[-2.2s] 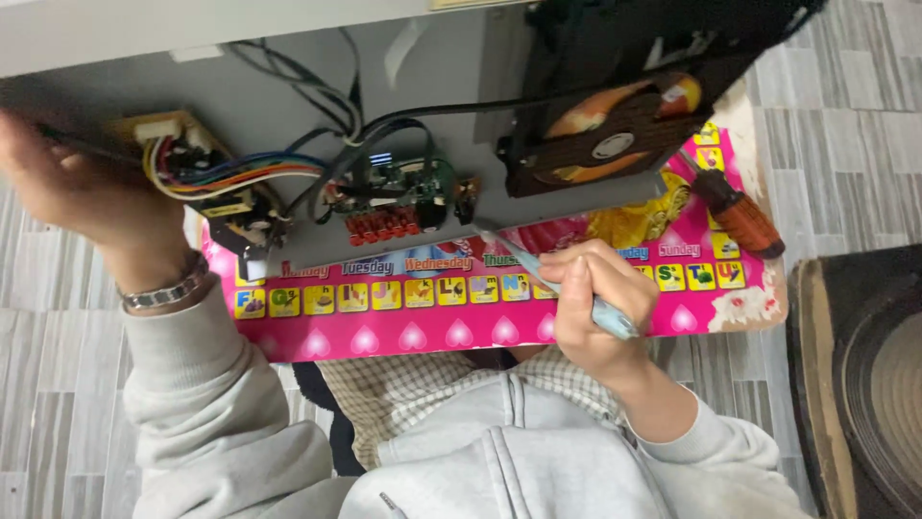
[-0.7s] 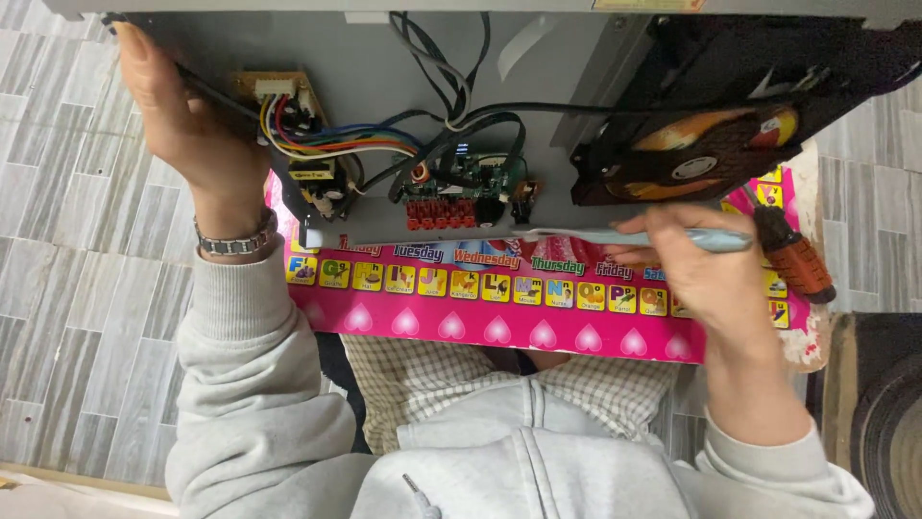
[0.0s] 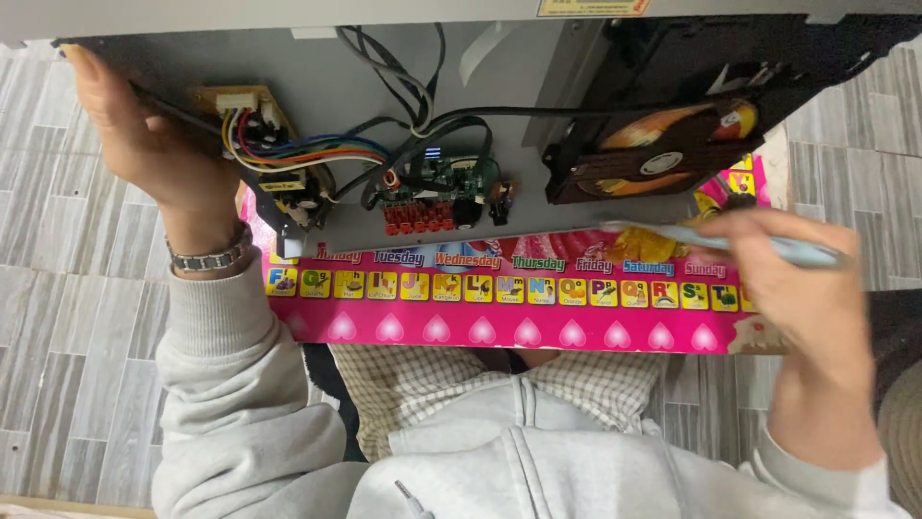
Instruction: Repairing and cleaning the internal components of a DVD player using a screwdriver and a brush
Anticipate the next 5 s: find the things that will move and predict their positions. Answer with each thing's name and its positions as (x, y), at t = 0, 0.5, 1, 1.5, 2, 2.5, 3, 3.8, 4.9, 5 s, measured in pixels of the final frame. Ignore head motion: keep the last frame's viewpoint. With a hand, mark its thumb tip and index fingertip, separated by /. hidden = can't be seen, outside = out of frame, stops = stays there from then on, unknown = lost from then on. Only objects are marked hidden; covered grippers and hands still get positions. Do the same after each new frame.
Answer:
open silver DVD player: (439, 127) (407, 133) (407, 131) (413, 130) (418, 124) (421, 129) (427, 96) (430, 88) (417, 76) (417, 82)
light blue toothbrush: (720, 242) (410, 282) (394, 289) (416, 268) (414, 277) (390, 324) (387, 313) (404, 340) (413, 333) (424, 329)
left hand: (157, 71)/(90, 42) (52, 78)/(87, 28) (72, 80)/(86, 24) (120, 81)/(71, 22) (124, 83)/(97, 23) (107, 83)/(115, 22) outside (119, 76)/(148, 35) (208, 114)/(196, 88) (208, 92)/(199, 61)
right hand: (740, 238)/(712, 226) (417, 293)/(400, 285) (389, 289)/(376, 280) (421, 268)/(405, 263) (416, 280)/(404, 271) (384, 336)/(379, 324) (369, 321)/(371, 307) (368, 394)/(396, 357) (394, 366)/(405, 355) (410, 363)/(419, 350)

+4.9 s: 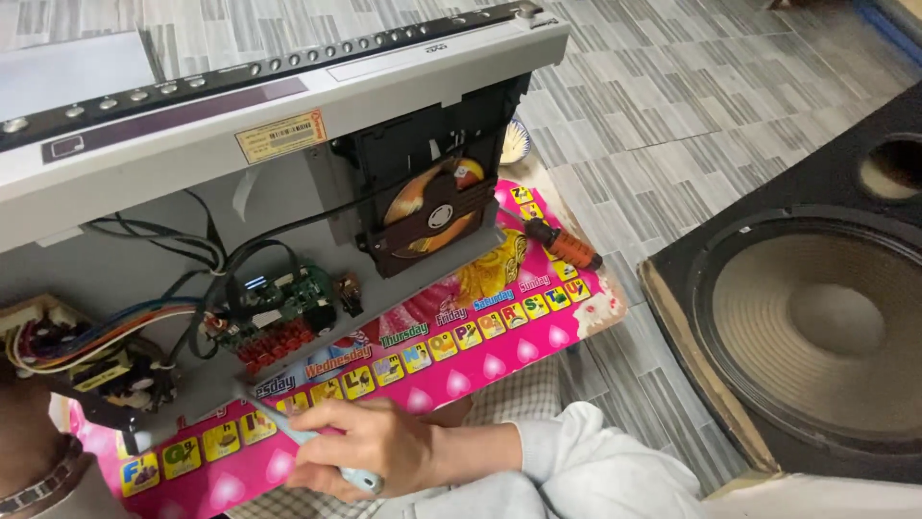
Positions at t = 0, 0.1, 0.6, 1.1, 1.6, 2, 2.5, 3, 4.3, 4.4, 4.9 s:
open silver DVD player: (267, 231) (265, 235) (270, 247) (218, 277) (219, 274) (209, 283) (223, 279) (214, 272) (256, 254) (249, 252) (271, 220)
light blue toothbrush: (305, 438) (315, 430) (305, 421) (282, 433) (262, 467) (208, 482) (203, 484) (249, 508) (541, 362) (557, 321) (537, 287)
left hand: (57, 332)/(40, 314) (53, 312)/(39, 288) outside outside outside outside outside outside outside outside outside
right hand: (296, 476)/(304, 461) (309, 466)/(317, 452) (309, 447)/(304, 436) (286, 448)/(273, 446) (265, 486)/(259, 477) outside/(194, 495) (203, 508)/(187, 492) outside (562, 297)/(549, 332) (569, 276)/(554, 243) (532, 239)/(518, 198)

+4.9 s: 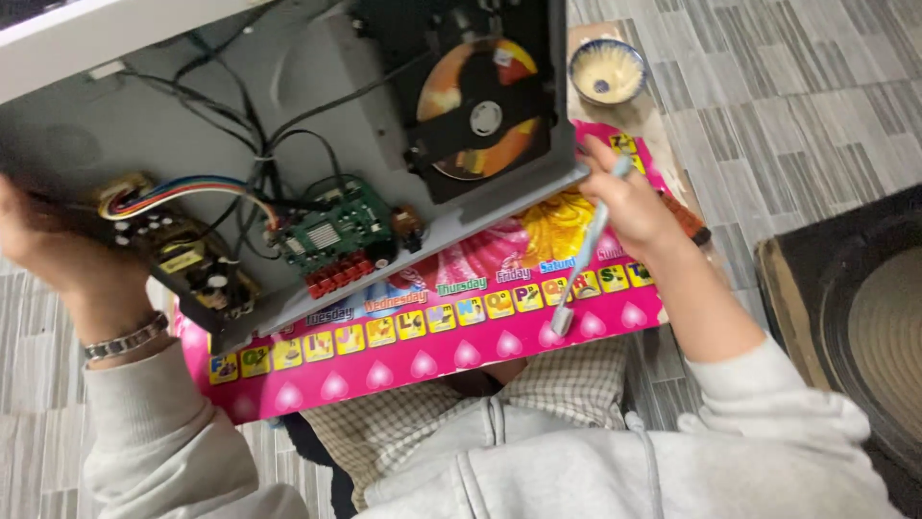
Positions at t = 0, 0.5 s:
open silver DVD player: (303, 151) (328, 196)
light blue toothbrush: (591, 245) (630, 265)
left hand: outside/(46, 127) (120, 154)/(156, 148)
right hand: (591, 189)/(582, 141) (609, 207)/(590, 188)

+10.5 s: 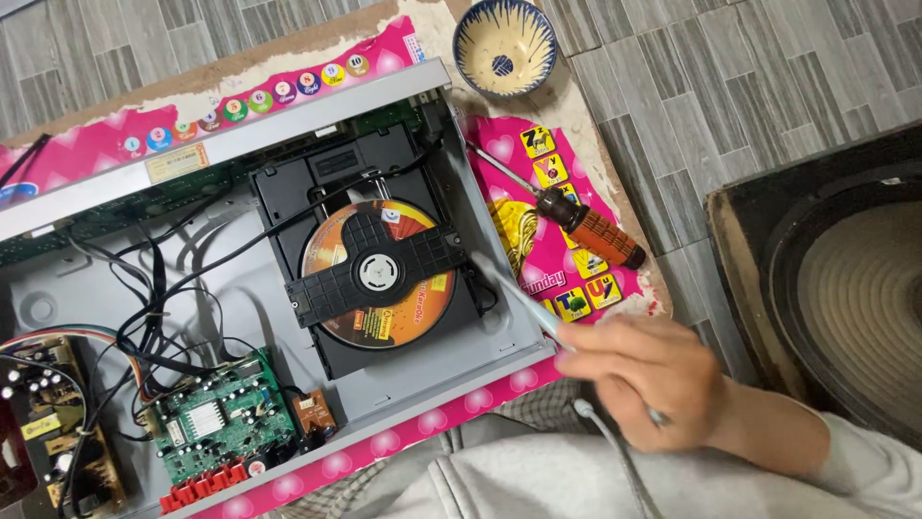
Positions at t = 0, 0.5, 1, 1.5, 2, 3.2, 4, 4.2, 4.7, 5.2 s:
light blue toothbrush: (565, 337) (649, 352) (641, 361) (307, 362) (301, 372) (307, 328) (291, 318) (322, 381) (344, 408) (342, 428)
right hand: (600, 370)/(569, 365) (726, 326)/(668, 354) (656, 347)/(643, 370) (344, 425)/(312, 397) (306, 427)/(299, 405) (322, 382)/(313, 366) (292, 385)/(301, 361) (322, 452)/(320, 443) (356, 489)/(359, 473) (349, 506)/(351, 486)

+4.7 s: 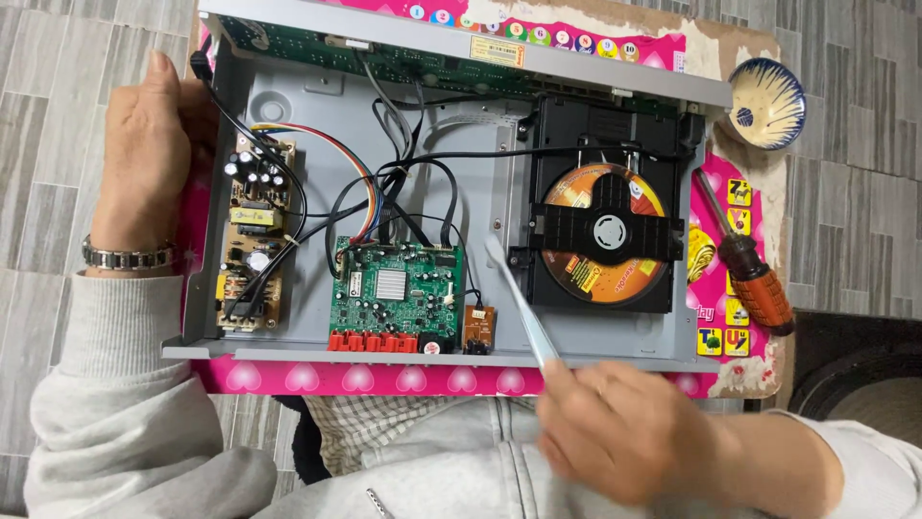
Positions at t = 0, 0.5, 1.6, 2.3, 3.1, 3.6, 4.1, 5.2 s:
light blue toothbrush: (542, 343) (537, 360) (583, 350) (625, 316) (678, 334) (729, 354) (792, 362) (683, 404)
left hand: (152, 53)/(225, 107) (152, 56)/(231, 109) (150, 62)/(219, 114) (144, 57)/(215, 105) (135, 81)/(206, 104) unknown
right hand: (535, 421)/(542, 407) (525, 433)/(538, 416) (628, 418)/(600, 380) (673, 339)/(640, 309) (687, 349)/(691, 336) (760, 381)/(764, 377) (805, 389)/(804, 342) (745, 448)/(706, 432)

